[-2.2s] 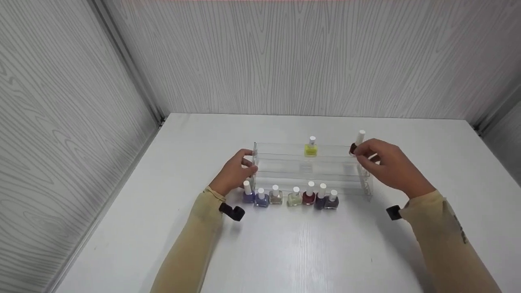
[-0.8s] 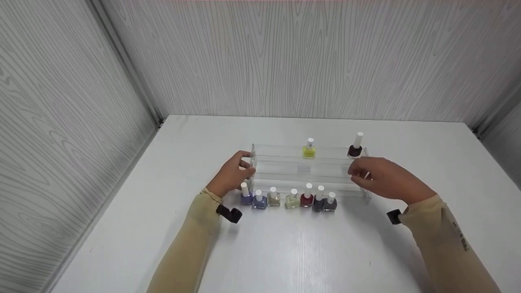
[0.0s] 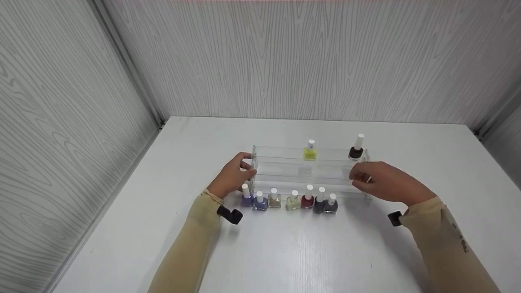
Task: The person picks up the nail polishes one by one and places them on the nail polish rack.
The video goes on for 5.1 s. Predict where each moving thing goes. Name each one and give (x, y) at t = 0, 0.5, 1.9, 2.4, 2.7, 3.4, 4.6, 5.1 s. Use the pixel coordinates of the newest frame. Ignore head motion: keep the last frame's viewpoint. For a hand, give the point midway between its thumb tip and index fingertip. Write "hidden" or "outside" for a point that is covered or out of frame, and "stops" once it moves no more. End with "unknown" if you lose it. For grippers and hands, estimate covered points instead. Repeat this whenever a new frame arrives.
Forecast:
right hand: (349, 180) (348, 182) (327, 197) (328, 199) stops

